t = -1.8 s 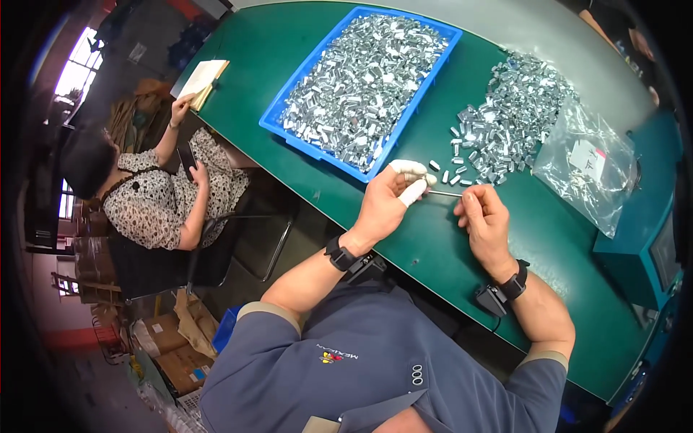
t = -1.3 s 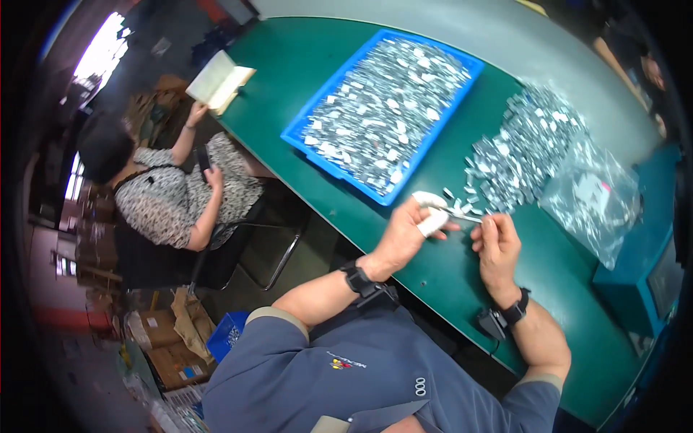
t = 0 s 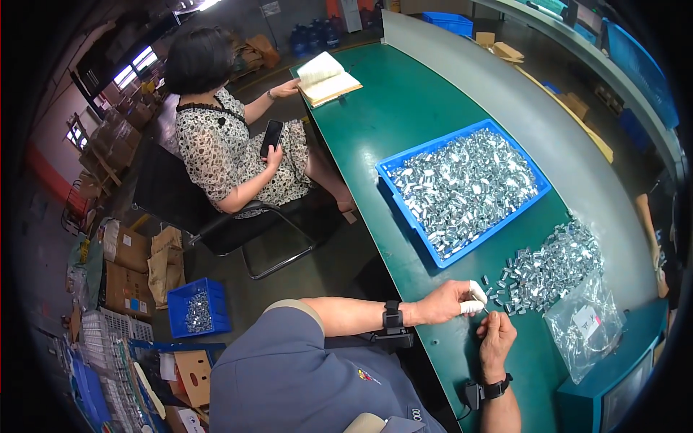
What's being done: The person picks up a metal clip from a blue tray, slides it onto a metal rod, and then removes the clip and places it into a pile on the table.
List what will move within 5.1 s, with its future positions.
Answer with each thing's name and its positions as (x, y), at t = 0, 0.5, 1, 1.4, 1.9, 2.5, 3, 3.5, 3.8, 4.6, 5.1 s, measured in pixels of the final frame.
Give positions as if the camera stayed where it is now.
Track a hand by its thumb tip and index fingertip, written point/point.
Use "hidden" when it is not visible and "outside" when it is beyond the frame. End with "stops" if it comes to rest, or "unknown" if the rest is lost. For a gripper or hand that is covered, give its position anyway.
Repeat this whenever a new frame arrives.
small silver metal clip: (481, 306) (481, 304) (482, 216) hidden hidden hidden hidden hidden hidden hidden hidden
small silver metal clip: hidden hidden hidden hidden (481, 296) (472, 290) (478, 304) (479, 306) (477, 312) (469, 310) (469, 311)
left hand: (481, 306)/(484, 303) (481, 305)/(485, 301) (483, 227)/(485, 218) (477, 299)/(490, 289) (472, 296)/(477, 290) (469, 283)/(475, 281) (471, 299)/(478, 295) (475, 306)/(481, 302) (473, 314)/(477, 309) (468, 315)/(469, 311) (467, 314)/(470, 310)
right hand: (492, 312)/(485, 323) (497, 311)/(486, 326) (512, 309)/(497, 322) (513, 318)/(497, 328) (515, 315)/(498, 327) (493, 312)/(485, 321) (492, 317)/(486, 321) (491, 312)/(481, 322) (493, 315)/(484, 326) stops

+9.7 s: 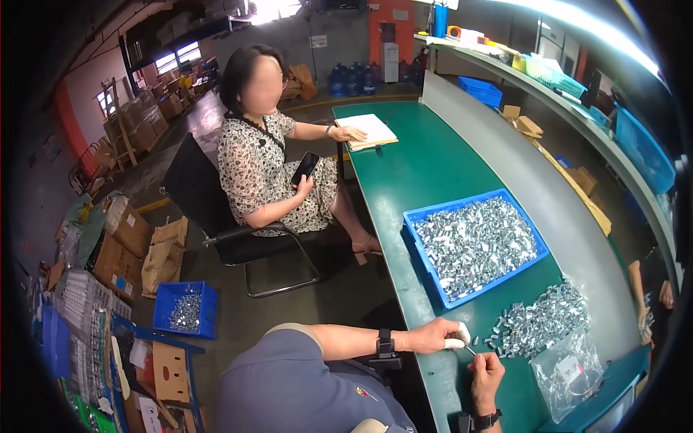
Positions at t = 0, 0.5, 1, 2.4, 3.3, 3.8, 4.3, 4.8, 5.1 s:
thin metal rod: (471, 351) (489, 336) (486, 342) (465, 350) (503, 342) (486, 341) (483, 345) (478, 348) (479, 349)
small silver metal clip: (465, 344) (465, 336) (464, 338) (454, 345) (492, 300) hidden hidden hidden hidden
left hand: (462, 346)/(465, 343) (463, 341)/(467, 339) (462, 342)/(465, 338) (450, 346)/(457, 342) (483, 307)/(499, 296) (466, 343)/(471, 337) stops
right hand: (478, 355)/(474, 361) (499, 343)/(493, 348) (495, 347)/(491, 349) (475, 354)/(472, 359) (512, 347)/(497, 356) (496, 348)/(487, 357) (492, 350)/(487, 359) stops

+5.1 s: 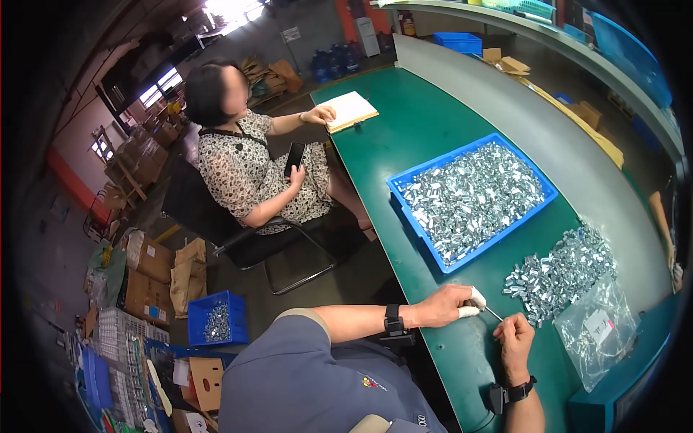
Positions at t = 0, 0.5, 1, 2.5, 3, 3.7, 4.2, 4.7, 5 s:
thin metal rod: (494, 314) (492, 317) (491, 318) (483, 323) (507, 303) (507, 298) (493, 306) (485, 320) (487, 319)
small silver metal clip: (482, 307) (481, 313) (481, 314) (479, 319) (492, 204) hidden hidden hidden hidden
small silver metal clip: hidden hidden hidden hidden hidden (492, 283) (483, 299) (481, 316) (482, 315)
left hand: (477, 311)/(480, 305) (477, 316)/(480, 309) (477, 316)/(480, 310) (477, 324)/(481, 316) (490, 207)/(501, 194) (487, 285)/(493, 279) (479, 303)/(486, 297) (478, 320)/(483, 312) (480, 319)/(485, 311)
right hand: (507, 317)/(502, 329) (504, 318)/(501, 327) (506, 316)/(498, 329) (491, 320)/(485, 334) (523, 308)/(508, 322) (517, 308)/(509, 313) (501, 314)/(497, 319) (492, 320)/(488, 331) (491, 321)/(490, 325)

